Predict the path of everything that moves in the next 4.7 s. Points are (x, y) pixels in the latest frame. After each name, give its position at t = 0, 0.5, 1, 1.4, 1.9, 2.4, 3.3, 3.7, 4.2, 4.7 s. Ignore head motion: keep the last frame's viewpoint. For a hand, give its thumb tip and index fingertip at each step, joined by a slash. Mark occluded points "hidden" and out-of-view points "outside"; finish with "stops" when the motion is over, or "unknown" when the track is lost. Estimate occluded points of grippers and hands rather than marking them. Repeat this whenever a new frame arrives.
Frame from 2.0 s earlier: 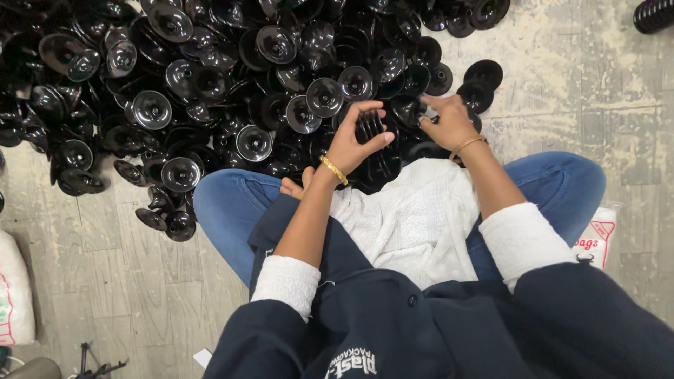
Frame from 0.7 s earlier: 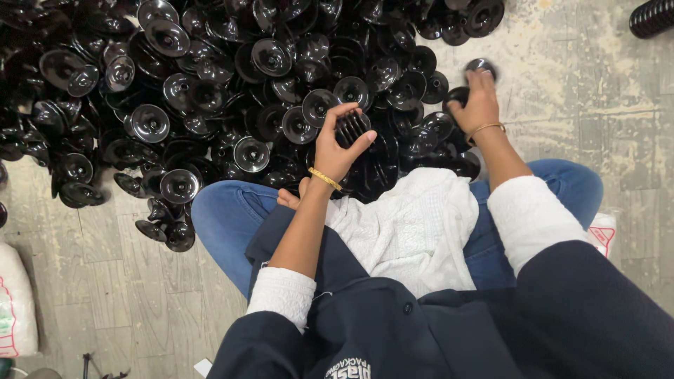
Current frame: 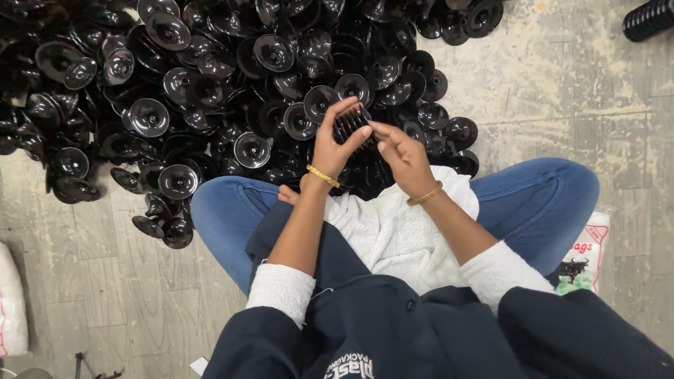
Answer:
stack of black plastic discs: (354, 125) (343, 118) (354, 121) (354, 124) (356, 123) (358, 119) (356, 121) (355, 118) (356, 129) (432, 95)
left hand: (369, 129)/(356, 99) (364, 120)/(350, 101) (359, 119)/(351, 93) (359, 120)/(352, 96) (355, 121)/(349, 95) (354, 120)/(346, 92) (337, 112)/(349, 94) (337, 108)/(349, 92) (337, 114)/(349, 102) (338, 118)/(345, 100)
right hand: (382, 144)/(373, 123) (399, 71)/(400, 58) (399, 102)/(378, 94) (408, 70)/(406, 56) (399, 111)/(374, 101) (387, 106)/(378, 95) (397, 107)/(373, 92) (389, 79)/(389, 75) (384, 120)/(373, 107) (413, 120)/(455, 67)

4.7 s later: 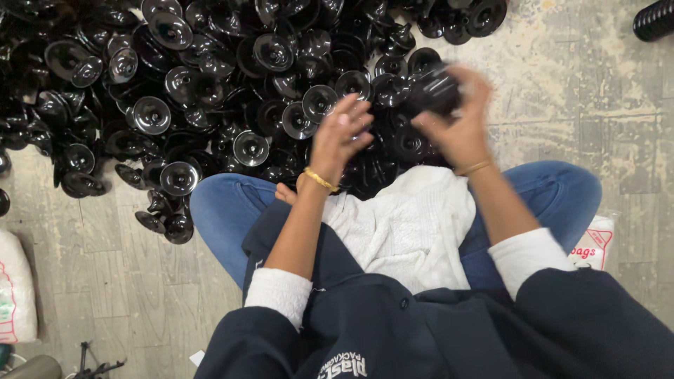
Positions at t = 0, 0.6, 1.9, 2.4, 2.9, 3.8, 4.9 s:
stack of black plastic discs: (435, 95) (588, 2) stops
stack of black plastic discs: hidden (325, 114) (361, 122) (369, 137) (365, 127) (351, 129) (359, 132)
left hand: (341, 117)/(349, 99) (324, 115)/(310, 91) (376, 129)/(363, 96) (381, 140)/(373, 106) (385, 137)/(367, 103) (374, 134)/(358, 110) (377, 140)/(369, 108)
right hand: (416, 120)/(460, 66) (463, 90)/(460, 87) (440, 99)/(426, 81) (390, 144)/(380, 124) (408, 100)/(411, 101) (398, 93)/(407, 77) (423, 116)/(406, 112)

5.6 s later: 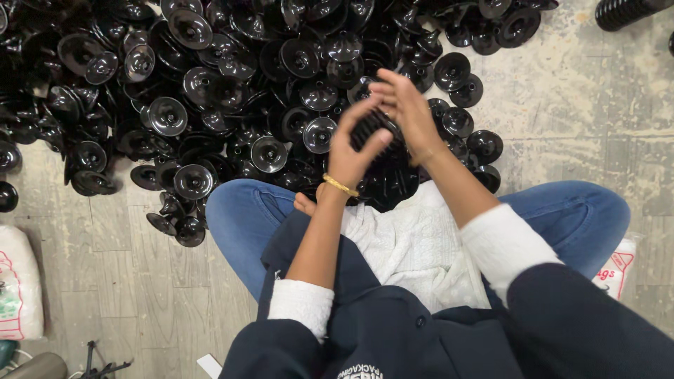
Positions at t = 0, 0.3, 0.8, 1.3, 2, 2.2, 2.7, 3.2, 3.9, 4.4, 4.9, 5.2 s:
stack of black plastic discs: (373, 132) (346, 126) (364, 134) (365, 133) (360, 127) (368, 124) (394, 128) (595, 68) hidden hidden hidden hidden
stack of black plastic discs: hidden hidden hidden hidden hidden hidden hidden (308, 133) (346, 131) (384, 125) (378, 127) (364, 126)
left hand: (385, 135)/(370, 103) (354, 119)/(340, 96) (355, 121)/(360, 101) (363, 120)/(361, 100) (345, 114)/(350, 101) (348, 115)/(356, 105) (348, 116)/(377, 108) (303, 136)/(288, 117) (345, 132)/(347, 106) (376, 133)/(370, 111) (376, 134)/(372, 103) (379, 138)/(368, 101)
right hand: (402, 80)/(381, 70) (384, 94)/(381, 84) (394, 140)/(383, 127) (410, 100)/(406, 91) (393, 93)/(387, 83) (400, 109)/(392, 95) (386, 161)/(395, 109) (579, 89)/(622, 74) (437, 129)/(452, 117) (393, 131)/(398, 113) (403, 150)/(391, 126) (422, 131)/(419, 124)

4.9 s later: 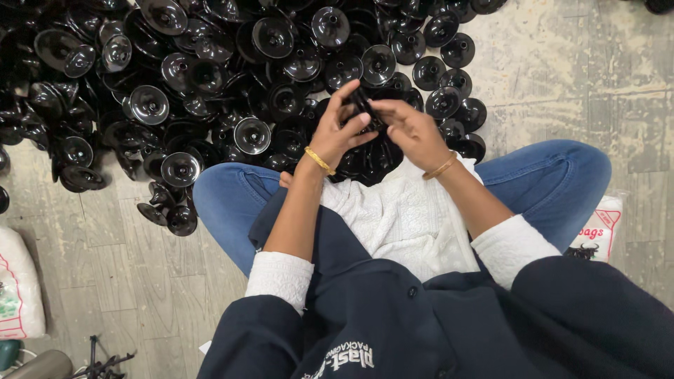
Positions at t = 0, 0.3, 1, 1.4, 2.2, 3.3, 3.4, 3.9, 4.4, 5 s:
stack of black plastic discs: (364, 109) (351, 109) (359, 112) (354, 113) (371, 126) (352, 113) (352, 116) (340, 108) stops
left hand: (364, 117)/(358, 87) (367, 120)/(353, 85) (376, 125)/(363, 88) (379, 125)/(362, 87) (395, 147)/(387, 104) (362, 117)/(355, 87) (358, 115)/(354, 89) (351, 105)/(342, 84) (350, 105)/(349, 85) (347, 104)/(348, 88)
right hand: (391, 130)/(377, 106) (410, 112)/(407, 106) (390, 128)/(380, 111) (424, 119)/(418, 109) (390, 106)/(403, 62) (385, 124)/(371, 101) (391, 137)/(372, 107) (398, 64)/(398, 49) (386, 106)/(366, 94) (378, 107)/(367, 93)

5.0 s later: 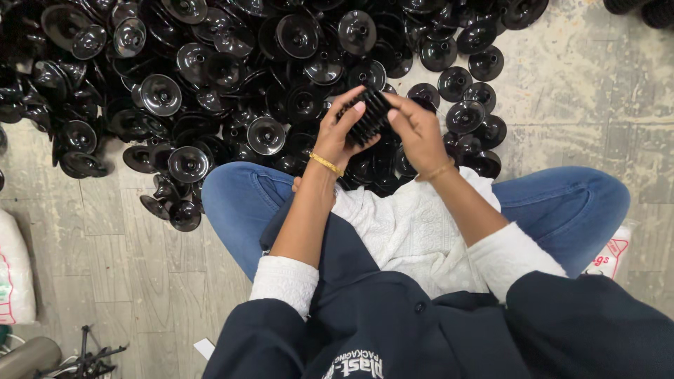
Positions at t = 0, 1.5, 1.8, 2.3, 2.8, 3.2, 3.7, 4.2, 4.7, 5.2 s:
stack of black plastic discs: (365, 116) (489, 106) (627, 62) (673, 43) stops
stack of black plastic discs: hidden hidden hidden (348, 131) (375, 110) (381, 116) (389, 130) (383, 116) (375, 115) (390, 123)
left hand: (359, 106)/(362, 88) (347, 106)/(364, 96) (352, 113)/(355, 107) (364, 181)/(363, 146) (373, 120)/(367, 96) (376, 114)/(373, 106) (392, 141)/(395, 107) (387, 123)/(377, 86) (392, 124)/(381, 94) (402, 134)/(392, 98)
right hand: (391, 112)/(381, 96) (453, 119)/(486, 82) (604, 63)/(633, 58) (450, 137)/(464, 100) (440, 110)/(459, 98) (392, 125)/(397, 117) (406, 133)/(406, 132) (399, 116)/(393, 101) (423, 116)/(415, 113) (410, 124)/(413, 115)

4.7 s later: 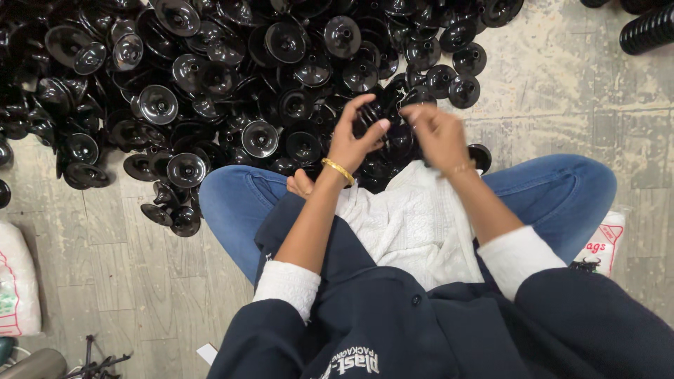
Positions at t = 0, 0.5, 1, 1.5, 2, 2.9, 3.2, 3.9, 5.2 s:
stack of black plastic discs: (369, 119) (383, 126) (370, 127) (371, 123) (353, 110) (357, 113) (362, 110) (365, 118) (368, 140)
left hand: (385, 126)/(374, 98) (396, 136)/(384, 102) (386, 127)/(373, 106) (390, 126)/(375, 106) (377, 117)/(352, 91) (377, 119)/(353, 93) (381, 117)/(358, 91) (384, 129)/(369, 92) (378, 130)/(368, 112)
right hand: (416, 118)/(408, 115) (403, 126)/(405, 117) (408, 112)/(401, 101) (433, 72)/(434, 72) (358, 113)/(351, 108) (383, 106)/(385, 101) (561, 152)/(556, 140) (458, 165)/(455, 140) (390, 144)/(391, 134)

